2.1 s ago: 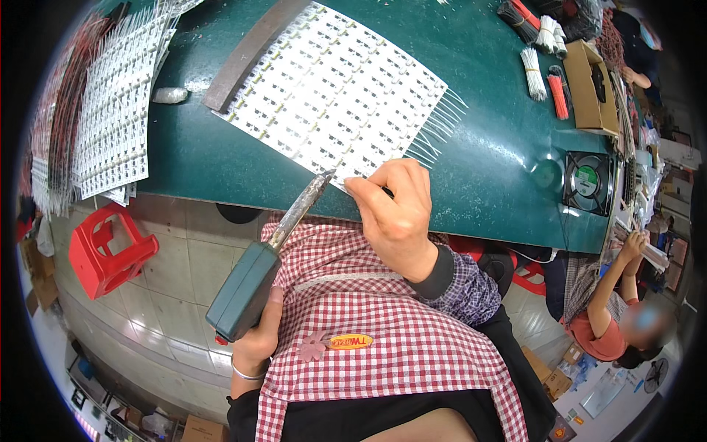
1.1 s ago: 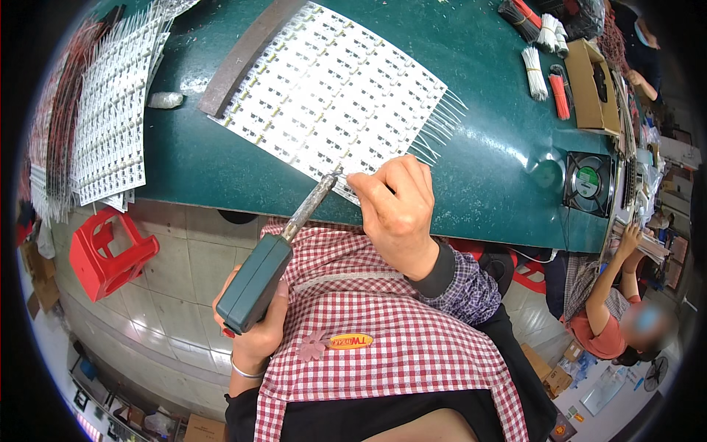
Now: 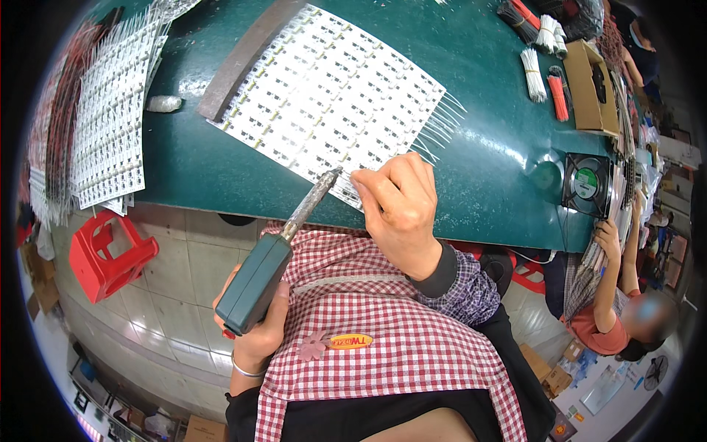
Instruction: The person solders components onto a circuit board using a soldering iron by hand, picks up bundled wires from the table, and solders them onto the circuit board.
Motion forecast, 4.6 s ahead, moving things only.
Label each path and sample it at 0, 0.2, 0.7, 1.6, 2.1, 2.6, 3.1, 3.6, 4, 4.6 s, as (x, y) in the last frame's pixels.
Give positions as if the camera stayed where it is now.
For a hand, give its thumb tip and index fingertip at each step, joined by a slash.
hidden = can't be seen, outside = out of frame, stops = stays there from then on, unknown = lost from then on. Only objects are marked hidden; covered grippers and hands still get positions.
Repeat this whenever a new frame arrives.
dark green soldering gun: (272, 252) (276, 249) (267, 253) (279, 241) (273, 245) (282, 238) (283, 238) (254, 240) (259, 233) (259, 227)
left hand: (280, 287)/(269, 274) (281, 284)/(273, 274) (278, 289)/(265, 270) (285, 280)/(277, 269) (283, 282)/(272, 268) (288, 275)/(278, 261) (288, 277)/(282, 266) (272, 277)/(259, 255) (277, 273)/(260, 249) (278, 264)/(264, 242)
right hand: (363, 184)/(363, 178) (363, 184)/(362, 177) (368, 185)/(365, 177) (367, 175)/(367, 171) (368, 176)/(367, 171) (369, 171)/(370, 167) (370, 167)/(369, 163) (450, 230)/(450, 235) (551, 290)/(547, 288) (600, 285)/(597, 266)

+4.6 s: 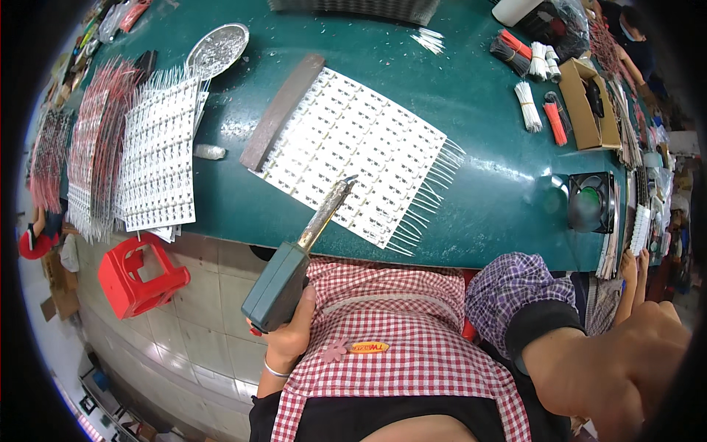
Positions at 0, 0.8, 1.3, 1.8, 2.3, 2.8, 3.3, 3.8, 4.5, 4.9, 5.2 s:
dark green soldering gun: (291, 260) (281, 225) (285, 222) (289, 233) (287, 214) (340, 169) (362, 160) stops
small bunch of short white wires: (428, 43) (423, 49) (421, 46) (423, 73) (424, 107) (418, 135) stops
left hand: (306, 291)/(294, 272) (296, 256)/(281, 235) (297, 255)/(281, 232) (303, 266)/(287, 243) (306, 251)/(288, 225) (343, 214)/(325, 182) (365, 198)/(353, 192) stops
right hand: (571, 293)/(566, 276) (426, 51)/(433, 47) (432, 47)/(434, 47) (433, 68)/(429, 67) (436, 107)/(435, 106) (438, 139)/(432, 130) (438, 145)/(433, 133) stops

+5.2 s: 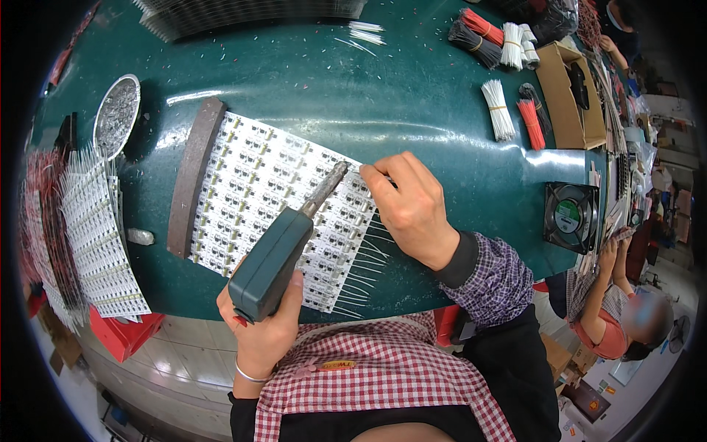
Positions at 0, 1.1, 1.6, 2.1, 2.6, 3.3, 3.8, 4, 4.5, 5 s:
dark green soldering gun: (289, 230) (290, 230) (61, 301) (253, 244) (282, 238) (251, 240) (250, 242) (269, 247) (283, 248) (280, 252)
small bunch of short white wires: (357, 168) hidden (357, 169) (358, 172) (355, 173) (355, 173) (354, 181) stops
left hand: (297, 277)/(286, 271) (299, 274)/(288, 270) (110, 287)/(92, 275) (270, 289)/(244, 265) (291, 283)/(276, 273) (274, 288)/(250, 264) (270, 302)/(240, 261) (284, 301)/(260, 271) (293, 300)/(278, 280) (299, 301)/(288, 286)

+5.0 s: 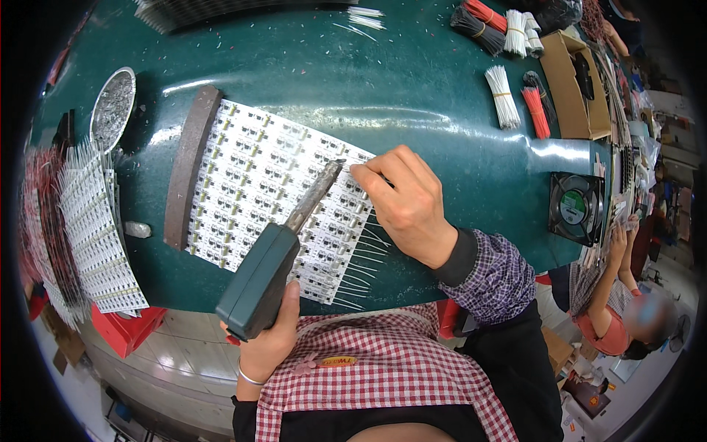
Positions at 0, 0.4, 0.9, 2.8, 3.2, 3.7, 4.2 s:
dark green soldering gun: (277, 243) (273, 248) (279, 248) (277, 257) (270, 261) (277, 259) (282, 258)
small bunch of short white wires: (349, 168) (351, 172) (346, 176) (344, 181) (344, 188) stops
left hand: (298, 293)/(287, 278) (284, 294)/(267, 272) (293, 291)/(283, 284) (293, 303)/(284, 293) (287, 304)/(273, 289) (292, 303)/(278, 289) (294, 305)/(284, 296)
right hand: (373, 182)/(360, 171) (374, 187)/(361, 172) (373, 190)/(356, 178) (366, 202)/(359, 185) (368, 209)/(360, 192) (368, 201)/(351, 189) (368, 199)/(352, 189)

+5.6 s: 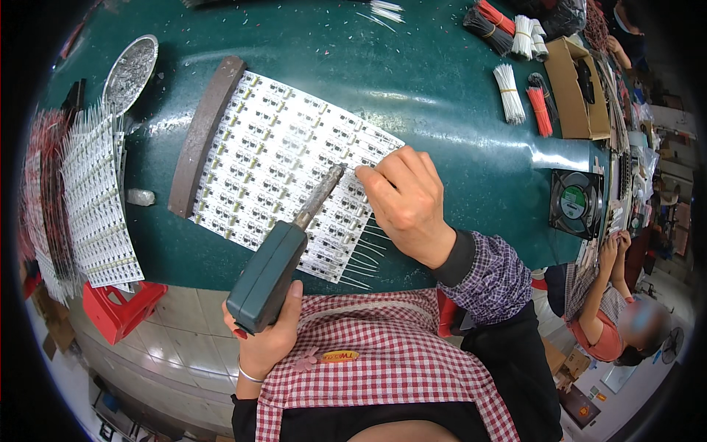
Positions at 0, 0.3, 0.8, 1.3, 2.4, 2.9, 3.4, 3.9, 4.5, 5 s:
dark green soldering gun: (286, 241) (290, 240) (278, 247) (272, 246) (284, 244) (286, 244) (277, 247) (276, 251) (285, 251) (272, 258)
small bunch of short white wires: (353, 169) (354, 169) (361, 170) (354, 182) (347, 175) (347, 175) (347, 176) (347, 183) stops
left hand: (298, 287)/(289, 278) (298, 287)/(289, 277) (292, 296)/(276, 274) (289, 290)/(276, 280) (293, 289)/(284, 281) (296, 289)/(288, 281) (292, 293)/(281, 284) (290, 296)/(279, 286) (294, 298)/(286, 290) (288, 302)/(279, 292)

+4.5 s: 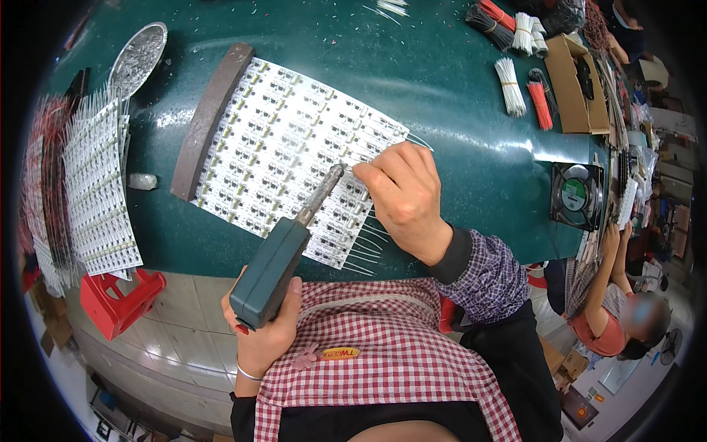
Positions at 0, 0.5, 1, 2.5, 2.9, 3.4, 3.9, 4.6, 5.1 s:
dark green soldering gun: (288, 238) (275, 245) (289, 237) (286, 242) (273, 248) (280, 251) (280, 251) (278, 255) (268, 257)
small bunch of short white wires: (351, 168) (351, 168) (352, 167) (349, 172) (349, 173) (346, 178) stops
left hand: (297, 286)/(289, 278) (290, 290)/(281, 280) (299, 280)/(290, 274) (296, 289)/(288, 282) (288, 296)/(275, 276) (293, 292)/(285, 283) (294, 296)/(287, 288) (293, 299)/(286, 291) (288, 301)/(279, 292)

